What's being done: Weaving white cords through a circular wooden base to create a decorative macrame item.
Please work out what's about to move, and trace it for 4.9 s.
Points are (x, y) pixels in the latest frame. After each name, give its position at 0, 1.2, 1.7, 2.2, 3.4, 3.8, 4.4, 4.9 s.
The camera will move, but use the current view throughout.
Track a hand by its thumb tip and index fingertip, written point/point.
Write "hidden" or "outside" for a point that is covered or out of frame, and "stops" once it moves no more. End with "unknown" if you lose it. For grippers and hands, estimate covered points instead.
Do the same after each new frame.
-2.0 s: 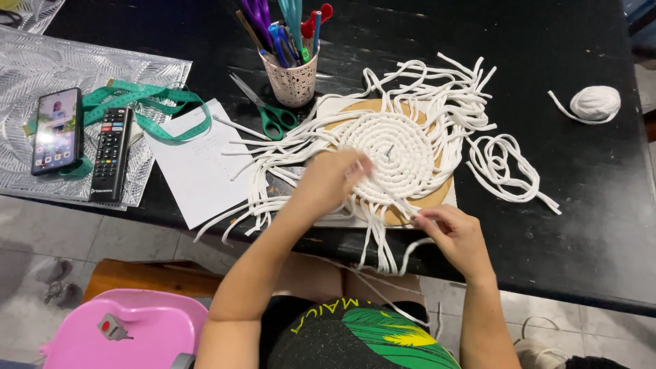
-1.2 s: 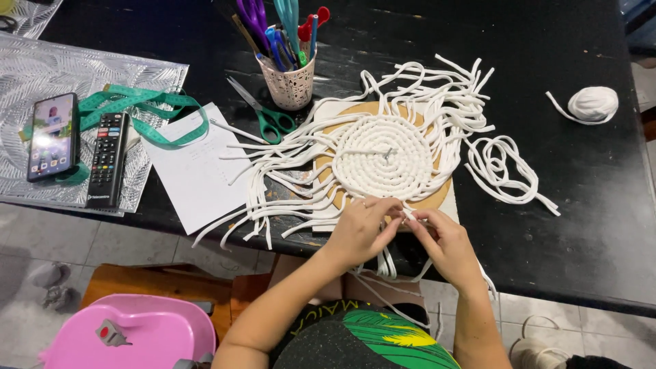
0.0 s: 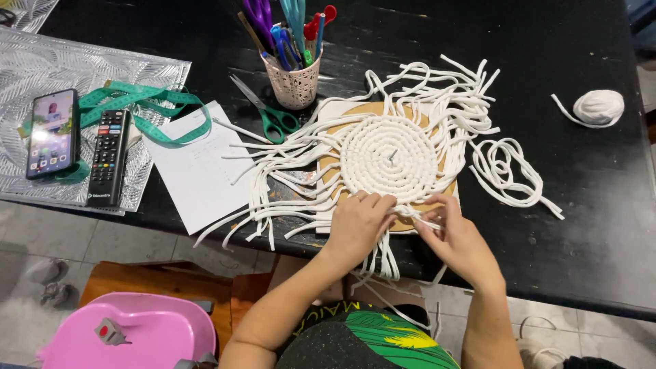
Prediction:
left hand: (394, 215)/(392, 205) (368, 245)/(368, 244) (409, 219)/(414, 207) (406, 222)/(402, 214) (382, 213)/(382, 209) (393, 210)/(389, 212) (387, 238)/(382, 235) (393, 210)/(390, 204)
right hand: (418, 226)/(427, 205) (401, 209)/(411, 205) (409, 215)/(422, 201) (413, 214)/(412, 215) (411, 217)/(414, 207) (405, 213)/(411, 205) (404, 206)/(409, 203) (402, 212)/(407, 210)

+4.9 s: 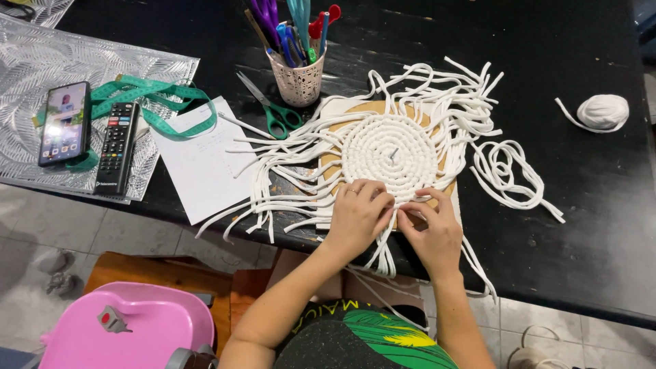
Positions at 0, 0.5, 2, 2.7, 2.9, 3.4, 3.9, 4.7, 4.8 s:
left hand: (392, 208)/(389, 202) (395, 208)/(392, 202) (407, 228)/(402, 210) (405, 214)/(407, 212) (395, 183)/(396, 166) (408, 206)/(401, 207) (412, 244)/(396, 242) (396, 207)/(396, 208) (395, 207)/(397, 208)
right hand: (401, 210)/(406, 208) (400, 210)/(406, 209) (422, 220)/(431, 215) (418, 227)/(418, 218) (421, 209)/(423, 202) (413, 213)/(414, 211) (413, 216)/(415, 214) (415, 222)/(420, 199) (416, 219)/(422, 200)

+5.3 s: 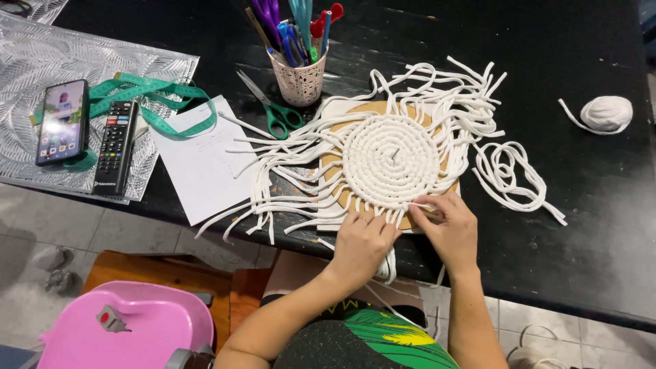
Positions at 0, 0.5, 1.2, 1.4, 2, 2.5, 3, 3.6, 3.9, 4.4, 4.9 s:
left hand: (400, 227)/(388, 233) (404, 211)/(408, 206) (413, 213)/(410, 205) (413, 221)/(406, 215) (419, 220)/(414, 205) (401, 216)/(395, 216) (409, 248)/(397, 242) (424, 238)/(418, 219) (435, 235)/(440, 222) (409, 183)/(409, 169) (419, 207)/(412, 201)
right hand: (408, 207)/(415, 202) (420, 205)/(424, 200) (419, 214)/(420, 211) (417, 214)/(418, 211) (417, 210)/(417, 207) (414, 209)/(418, 202) (412, 204)/(420, 200) (431, 223)/(438, 224) (428, 217)/(431, 207) (432, 204)/(432, 203) (422, 213)/(422, 208)

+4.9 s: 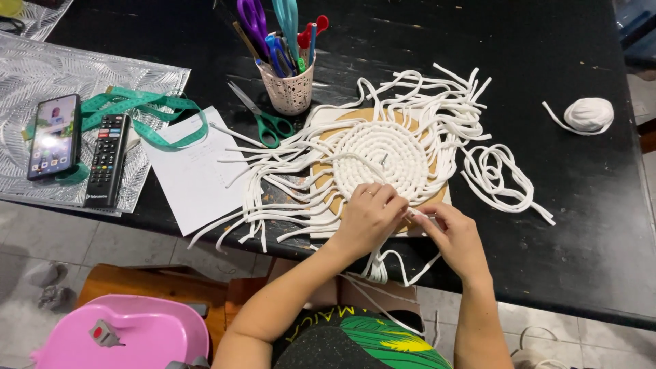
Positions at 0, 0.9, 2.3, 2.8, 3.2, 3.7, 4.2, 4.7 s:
left hand: (410, 211)/(403, 206) (414, 217)/(408, 206) (405, 232)/(401, 230) (409, 215)/(411, 207) (411, 215)/(406, 209) (415, 280)/(397, 274) (402, 211)/(398, 212) (413, 248)/(402, 249)
right hand: (413, 217)/(414, 211) (422, 208)/(417, 201) (412, 206)/(416, 202) (414, 215)/(421, 205) (416, 214)/(416, 213) (419, 209)/(417, 211) (423, 212)/(422, 198) (411, 207)/(415, 202)

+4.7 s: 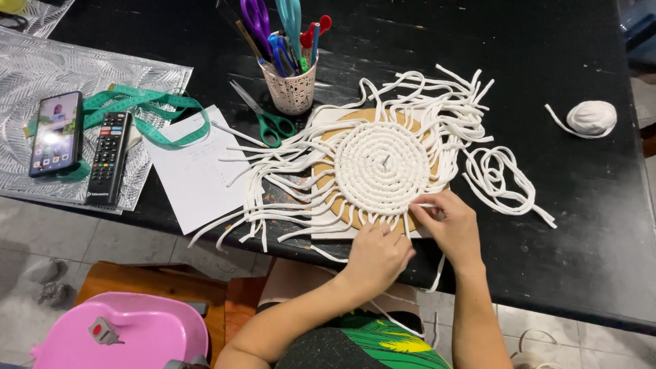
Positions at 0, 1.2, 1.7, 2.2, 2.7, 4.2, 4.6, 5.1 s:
left hand: (413, 249)/(402, 250) (384, 300)/(366, 299) (275, 238)/(271, 224) (380, 271)/(370, 232) (362, 263)/(368, 229) (401, 197)/(391, 145) (404, 194)/(392, 142) (409, 191)/(396, 140)
right hand: (411, 208)/(416, 203) (405, 204)/(389, 167) (399, 204)/(386, 149) (385, 201)/(377, 153) (355, 183)/(389, 149) (388, 226)/(402, 230) (444, 310)/(460, 316) (403, 220)/(413, 206)

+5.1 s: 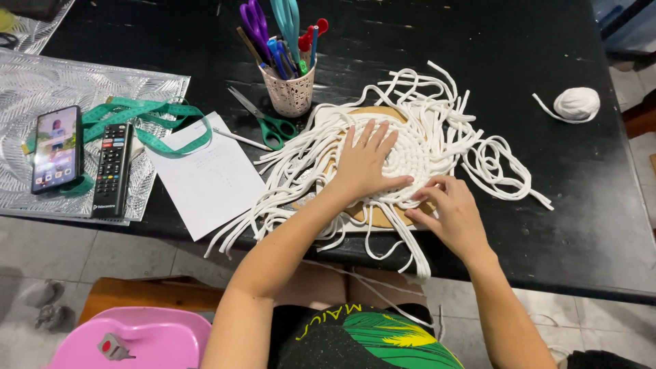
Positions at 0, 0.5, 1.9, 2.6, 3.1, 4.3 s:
left hand: (412, 183)/(396, 135) (413, 181)/(396, 133) (412, 181)/(395, 134) (412, 178)/(395, 131) (412, 179)/(396, 132) (417, 196)/(383, 132)
right hand: (408, 212)/(417, 198) (414, 202)/(421, 199) (418, 207)/(430, 203) (481, 148)/(482, 159) (519, 274)/(514, 272) (496, 176)/(503, 178)

